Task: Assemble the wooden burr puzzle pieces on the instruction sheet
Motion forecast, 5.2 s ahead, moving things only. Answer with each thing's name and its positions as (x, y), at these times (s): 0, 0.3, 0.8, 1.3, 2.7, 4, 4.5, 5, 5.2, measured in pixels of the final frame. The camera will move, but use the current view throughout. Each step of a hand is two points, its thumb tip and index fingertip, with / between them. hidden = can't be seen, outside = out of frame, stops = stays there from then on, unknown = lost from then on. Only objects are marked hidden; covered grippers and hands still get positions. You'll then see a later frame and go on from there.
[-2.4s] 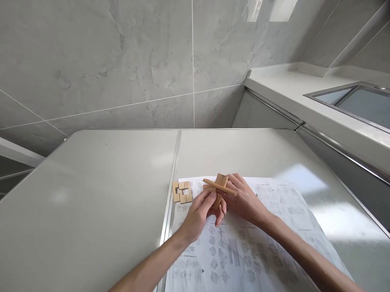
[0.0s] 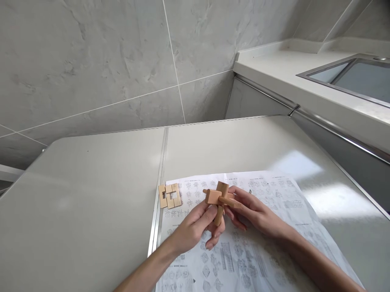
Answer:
brown flat slotted wooden piece: (226, 200) (226, 200) (226, 203) (225, 176) (286, 175) stops
brown flat slotted wooden piece: (221, 203) (220, 206) (223, 205) (232, 182) (289, 178) stops
brown flat slotted wooden piece: (214, 197) (214, 197) (214, 200) (227, 186) (292, 180) stops
pale notched wooden block: (163, 196) (163, 196) (163, 196) (163, 196) (167, 206) (211, 239) (207, 217) (207, 212) (209, 214)
pale notched wooden block: (169, 197) (169, 197) (169, 197) (169, 197) (174, 203) (225, 241) stops
pale notched wooden block: (177, 195) (177, 195) (177, 195) (177, 195) (182, 203) (243, 257) (217, 221) (205, 206) (208, 207)
left hand: (218, 205)/(229, 217) (225, 218)/(230, 227) (222, 217)/(225, 231) (214, 205)/(219, 225) (188, 218)/(179, 191) (229, 275)/(217, 222) (220, 231)/(217, 208) (220, 236)/(208, 201) (222, 240)/(211, 203)
right hand: (229, 199)/(225, 207) (228, 200)/(226, 210) (229, 203)/(229, 215) (235, 192)/(236, 206) (298, 197)/(300, 196) (234, 285)/(237, 234) (203, 238)/(217, 211) (213, 211)/(208, 207) (217, 211)/(212, 208)

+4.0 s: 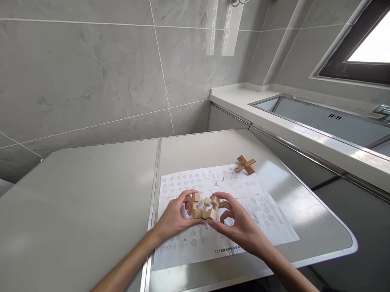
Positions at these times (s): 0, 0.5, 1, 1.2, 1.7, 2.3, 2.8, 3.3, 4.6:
pale notched wooden block: (196, 205) (193, 190) (191, 184) (193, 185) (190, 180) (186, 176) (188, 177) stops
pale notched wooden block: (206, 208) (205, 209) (205, 209) (205, 209) (205, 209) (204, 209) (205, 187) (205, 187) (209, 187)
pale notched wooden block: (214, 208) (198, 189) (191, 183) (193, 184) (191, 181) stops
left hand: (207, 223)/(200, 195) (202, 202)/(199, 184) (201, 200)/(193, 182) (202, 202)/(195, 185) (200, 195)/(192, 182) (196, 187)/(188, 178) (197, 187)/(189, 175) (200, 191)/(191, 175) (199, 192)/(189, 176)
right hand: (208, 221)/(212, 198) (189, 198)/(199, 186) (196, 185)/(193, 185) (200, 188)/(196, 187) (204, 182)/(201, 182) (199, 229)/(195, 198) (200, 193)/(202, 177) (203, 193)/(200, 181) (210, 185)/(199, 180)

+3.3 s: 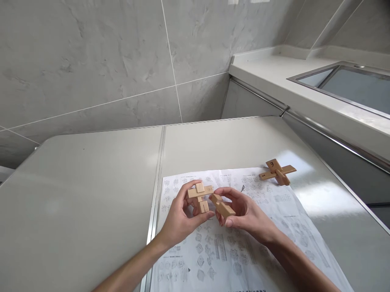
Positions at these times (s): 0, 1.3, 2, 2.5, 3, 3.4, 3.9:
pale notched wooden block: (202, 199) (200, 200) (213, 224) (215, 230) (208, 213) (210, 214) (210, 215)
pale notched wooden block: (222, 207) (227, 207) (221, 225) (222, 229) (211, 209) (214, 213) (215, 213)
pale notched wooden block: (200, 191) (198, 193) (212, 215) (217, 221) (206, 203) (207, 208) (206, 210)
left hand: (215, 213)/(201, 183) (213, 215)/(199, 184) (224, 254)/(219, 206) (228, 258)/(224, 215) (221, 237)/(212, 196) (222, 241)/(215, 197) (220, 242)/(214, 198)
right hand: (222, 225)/(214, 194) (232, 213)/(213, 192) (222, 232)/(214, 209) (219, 242)/(217, 212) (216, 208)/(211, 204) (218, 208)/(218, 221) (218, 206)/(225, 226)

